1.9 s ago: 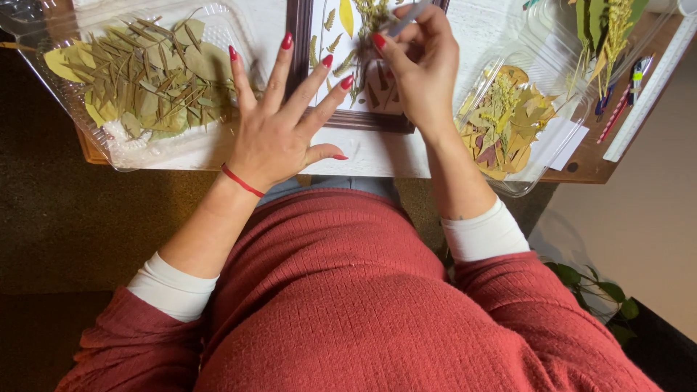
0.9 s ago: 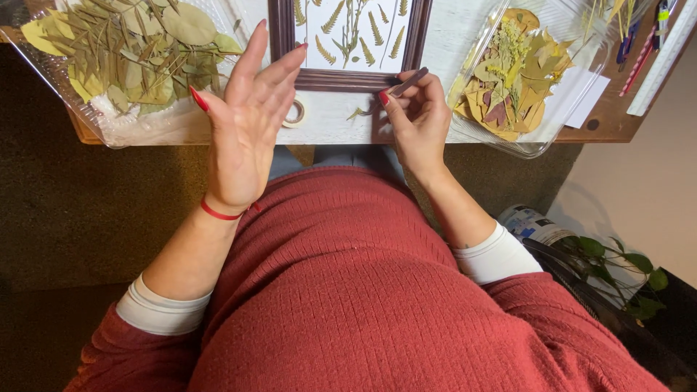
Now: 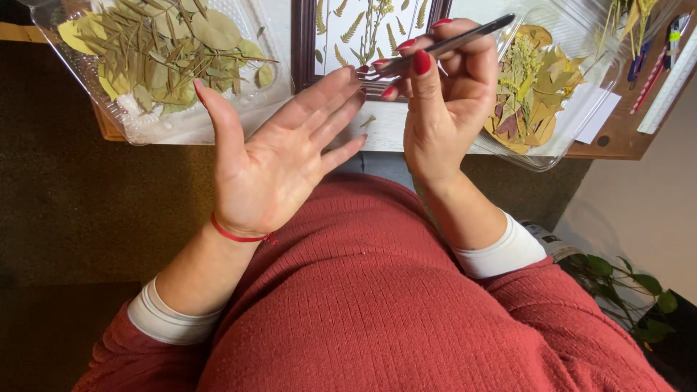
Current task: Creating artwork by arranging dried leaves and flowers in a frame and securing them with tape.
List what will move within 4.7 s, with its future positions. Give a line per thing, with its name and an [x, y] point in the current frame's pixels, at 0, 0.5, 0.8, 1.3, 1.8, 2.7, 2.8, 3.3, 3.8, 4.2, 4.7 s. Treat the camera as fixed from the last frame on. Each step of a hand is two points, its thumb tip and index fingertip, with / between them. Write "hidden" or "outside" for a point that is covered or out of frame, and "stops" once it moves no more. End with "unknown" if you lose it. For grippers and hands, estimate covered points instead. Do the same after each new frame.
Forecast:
metal tweezers: [436, 50] [432, 60] [430, 64] [414, 55] outside [400, 5] [400, 5] [400, 5] [398, 5] [404, 2] [384, 9]
left hand: [201, 97]/[337, 86] [200, 98]/[338, 91] [200, 93]/[334, 89] [204, 80]/[318, 59] [329, 110]/[310, 41] [336, 98]/[351, 38] [340, 97]/[354, 40] [344, 97]/[356, 38] stops
right hand: [421, 58]/[439, 41] [412, 68]/[432, 55] [410, 70]/[431, 63] [402, 55]/[418, 48] outside [388, 4]/outside [389, 4]/outside [388, 5]/outside [386, 6]/outside [387, 3]/outside [371, 9]/[380, 5]

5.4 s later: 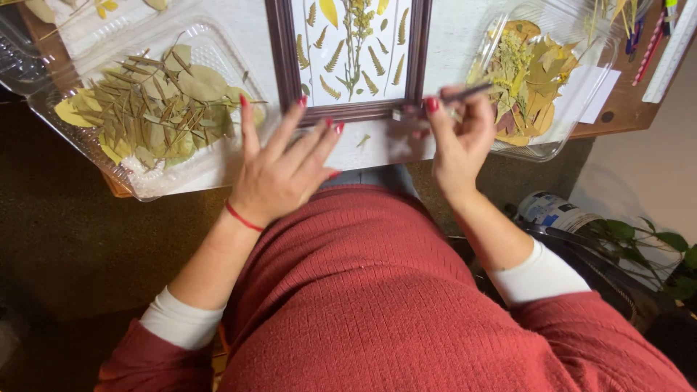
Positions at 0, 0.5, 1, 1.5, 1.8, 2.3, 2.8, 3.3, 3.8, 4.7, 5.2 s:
metal tweezers: [449, 99] [415, 116] [417, 122] [419, 127] [419, 131] [418, 137] [420, 118] [409, 101] [389, 33] stops
tiny dried fern piece: [364, 139] [364, 139] [364, 139] [365, 157] [361, 168] [362, 174] [349, 135] [345, 127] [337, 50] [338, 55] hidden
left hand: [340, 172]/[337, 128] [346, 182]/[362, 153] [348, 176]/[351, 146] [333, 155]/[358, 142] [339, 168]/[366, 150] [344, 178]/[361, 149] [336, 149]/[316, 129] [332, 143]/[309, 119] [288, 100]/[288, 68] [305, 85]/[322, 47] [317, 90]/[335, 53]
right hand: [431, 101]/[438, 91] [409, 120]/[416, 112] [407, 124]/[416, 115] [415, 133]/[426, 122] [417, 136]/[427, 124] [419, 145]/[428, 126] [412, 119]/[420, 104] [396, 106]/[405, 91] [377, 32]/[385, 26] [373, 32]/[379, 26] [371, 32]/[379, 25]

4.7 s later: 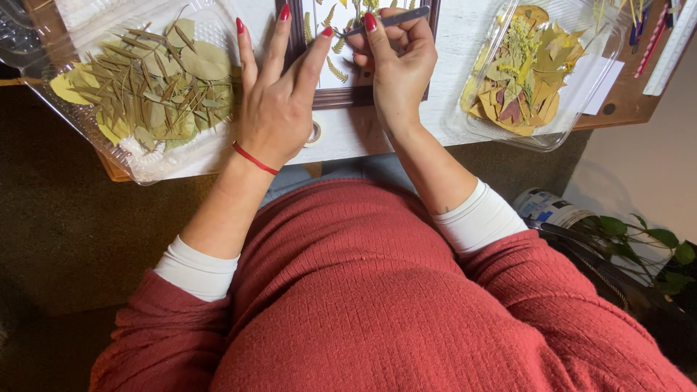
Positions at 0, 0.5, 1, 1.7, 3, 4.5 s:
metal tweezers: [387, 22] [387, 21] [385, 20] [427, 32] [357, 50] [326, 80]
tiny dried fern piece: [339, 45] hidden hidden [323, 31] stops
left hand: [304, 76]/[323, 35] [317, 81]/[337, 41] [321, 82]/[337, 44] [324, 83]/[338, 40] [285, 111]/[279, 74] [292, 117]/[274, 74]
right hand: [375, 20]/[382, 14] [373, 21]/[382, 13] [370, 20]/[380, 13] [414, 26]/[413, 20] [334, 76]/[340, 32] [325, 94]/[339, 49]

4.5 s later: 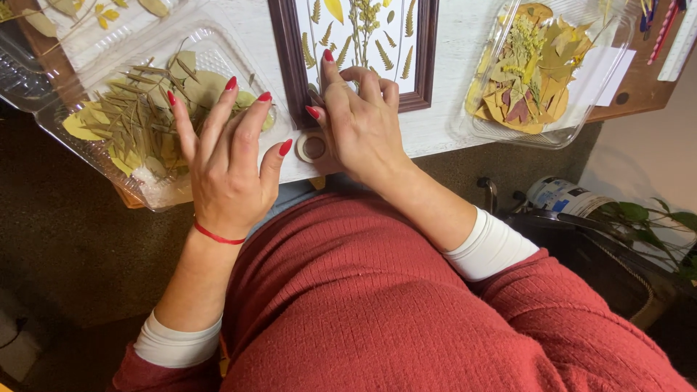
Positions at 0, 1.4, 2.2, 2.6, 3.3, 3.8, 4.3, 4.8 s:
metal tweezers: [318, 98] [339, 95] [343, 75] [472, 63] [512, 40] [499, 9] [450, 2] outside
left hand: [286, 138]/[265, 99] [297, 146]/[288, 113] [296, 148]/[286, 114] [295, 145]/[290, 117] [299, 154]/[305, 131] [328, 150]/[325, 113] [340, 145]/[333, 102] [339, 144]/[328, 100]
right hand: [318, 111]/[328, 67] [338, 107]/[341, 60] [342, 84]/[349, 37] [491, 33]/[467, 46] [505, 40]/[512, 31] [496, 7]/outside [440, 5]/outside outside

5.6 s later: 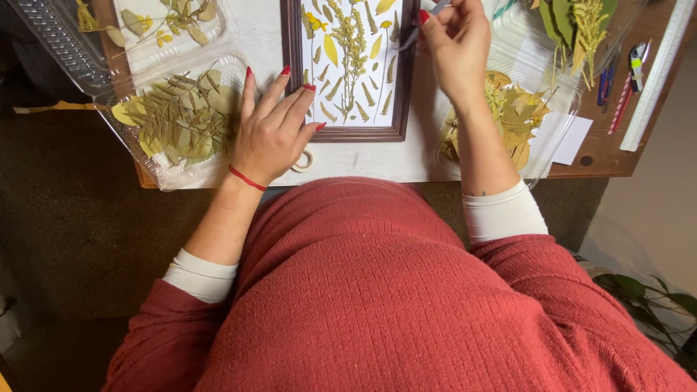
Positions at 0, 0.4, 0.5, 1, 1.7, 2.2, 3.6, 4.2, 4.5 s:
metal tweezers: [423, 22] [425, 54] [425, 51] [408, 38] [391, 56] [389, 58] [393, 46] [287, 28] [282, 30]
bushy dried yellow flower sprig: [351, 50] [351, 50] [351, 50] [351, 50] [351, 50] [351, 50] [348, 45] [255, 47] [254, 46]
left hand: [321, 125]/[312, 89] [335, 126]/[334, 97] [339, 129]/[337, 102] [344, 135]/[342, 111] [349, 142]/[345, 116] [351, 143]/[346, 118] [324, 134]/[324, 129] [272, 131]/[282, 134] [264, 118]/[275, 120]
right hand: [426, 17]/[436, 6] [419, 54]/[427, 47] [418, 50]/[428, 42] [402, 39]/[410, 30] [385, 57]/[393, 48] [382, 59]/[389, 50] [386, 46]/[393, 35] [289, 20]/[296, 13] [281, 18]/[290, 21]

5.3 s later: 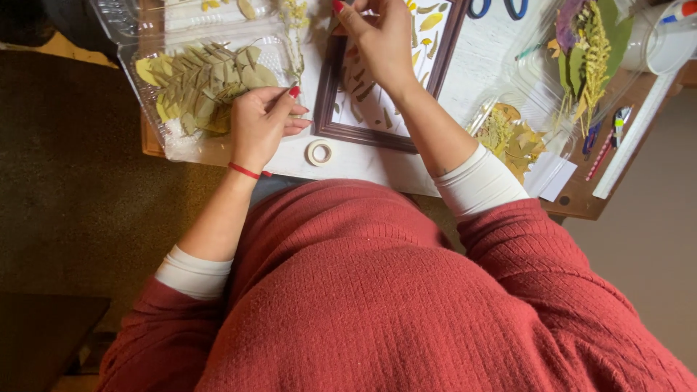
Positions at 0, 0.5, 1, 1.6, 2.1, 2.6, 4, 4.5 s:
metal tweezers: [397, 26] [444, 31] [417, 32] [407, 30] hidden hidden [479, 66] [384, 157]
small roll of white tape: [319, 152] [319, 152] [319, 152] [319, 152] [319, 152] [319, 152] [312, 143] [332, 144]
bushy dried yellow flower sprig: [292, 22] [313, 26] stops
dried yellow flower with long thin stem: hidden [390, 52] [390, 52] [390, 51] hidden hidden [451, 82] [451, 82]
left hand: [290, 94]/[298, 95] [314, 108]/[314, 104] [328, 113]/[329, 105] [326, 113]/[327, 106] [322, 113]/[323, 105] [321, 114]/[322, 106] [322, 162]/[315, 156] [339, 162]/[337, 154]
right hand: [345, 5]/[356, 14] [450, 26]/[459, 29] [429, 17]/[427, 27] [423, 10]/[427, 23] unknown

